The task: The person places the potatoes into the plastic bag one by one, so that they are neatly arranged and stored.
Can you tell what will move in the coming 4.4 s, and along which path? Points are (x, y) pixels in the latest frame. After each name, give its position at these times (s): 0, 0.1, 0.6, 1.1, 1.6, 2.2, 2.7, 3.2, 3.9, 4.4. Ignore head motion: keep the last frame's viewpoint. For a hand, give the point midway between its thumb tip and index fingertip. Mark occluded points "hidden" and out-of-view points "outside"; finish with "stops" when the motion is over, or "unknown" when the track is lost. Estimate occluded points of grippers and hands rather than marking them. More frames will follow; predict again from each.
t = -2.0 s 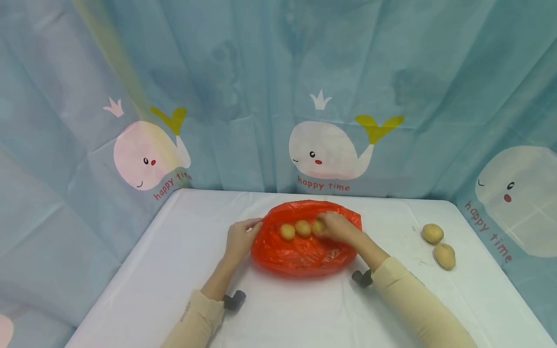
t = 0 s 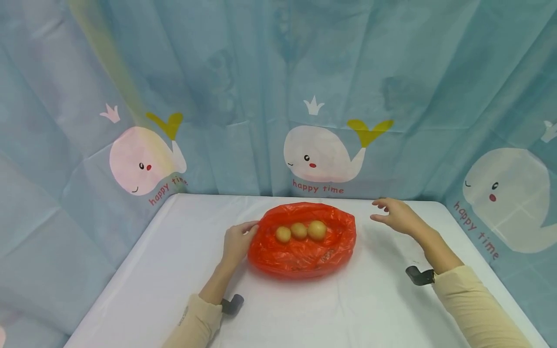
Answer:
round yellow potato: (423, 233) (423, 233) (423, 233) (423, 233) (423, 233) (422, 232) (421, 232) (422, 232) (418, 231) (410, 227)
right hand: (368, 213) (371, 212) (389, 212) (402, 214) (417, 220) (422, 228) (422, 230) (422, 230) (416, 228) (406, 224)

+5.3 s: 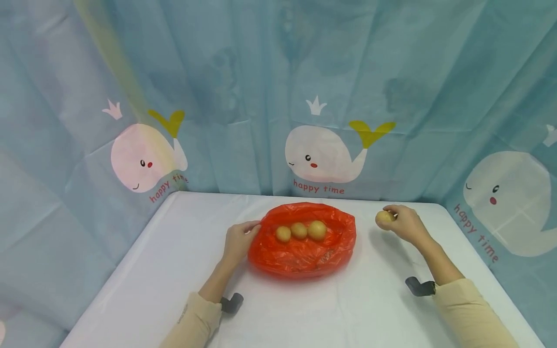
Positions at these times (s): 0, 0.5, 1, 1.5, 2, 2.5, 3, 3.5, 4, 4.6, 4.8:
round yellow potato: (385, 219) (369, 217) (354, 216) (338, 217) (324, 219) (310, 225) (298, 232) (290, 241) (287, 249) stops
right hand: (378, 218) (362, 215) (347, 214) (330, 216) (314, 219) (300, 225) (288, 232) (277, 243) (275, 250) stops

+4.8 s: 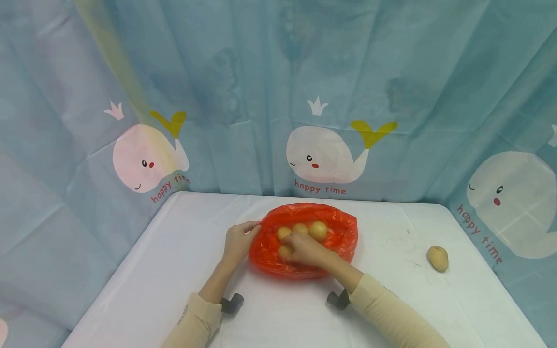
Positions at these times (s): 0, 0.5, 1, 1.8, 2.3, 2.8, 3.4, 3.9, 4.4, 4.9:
right hand: (274, 253) (277, 250) (290, 241) (316, 232) (331, 227) (345, 223) (361, 221) (375, 218) (391, 219) (404, 227)

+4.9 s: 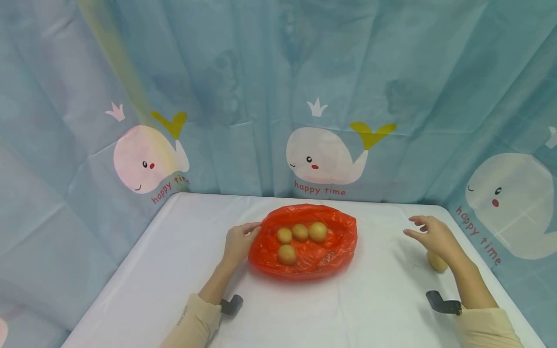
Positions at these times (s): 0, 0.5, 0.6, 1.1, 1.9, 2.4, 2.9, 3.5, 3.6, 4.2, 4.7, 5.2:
oval yellow potato: (437, 262) (437, 262) (437, 262) (437, 262) (435, 258) (435, 258) (435, 258) (432, 253) (430, 251) (417, 241) (402, 233) (389, 227)
right hand: (404, 227) (421, 239) (425, 241) (434, 249) (437, 253) (435, 253) (434, 253) (430, 249) (428, 247) (412, 238) (396, 231) (383, 226)

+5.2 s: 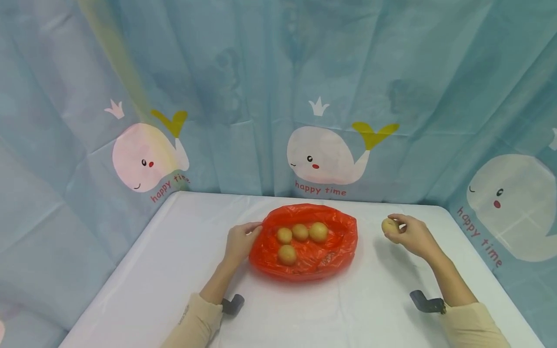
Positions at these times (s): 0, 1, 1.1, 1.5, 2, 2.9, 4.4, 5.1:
oval yellow potato: (391, 228) (373, 223) (371, 224) (360, 223) (345, 225) (320, 232) (311, 250) (312, 252)
right hand: (384, 227) (366, 223) (364, 223) (353, 222) (337, 225) (312, 232) (297, 250) (305, 242)

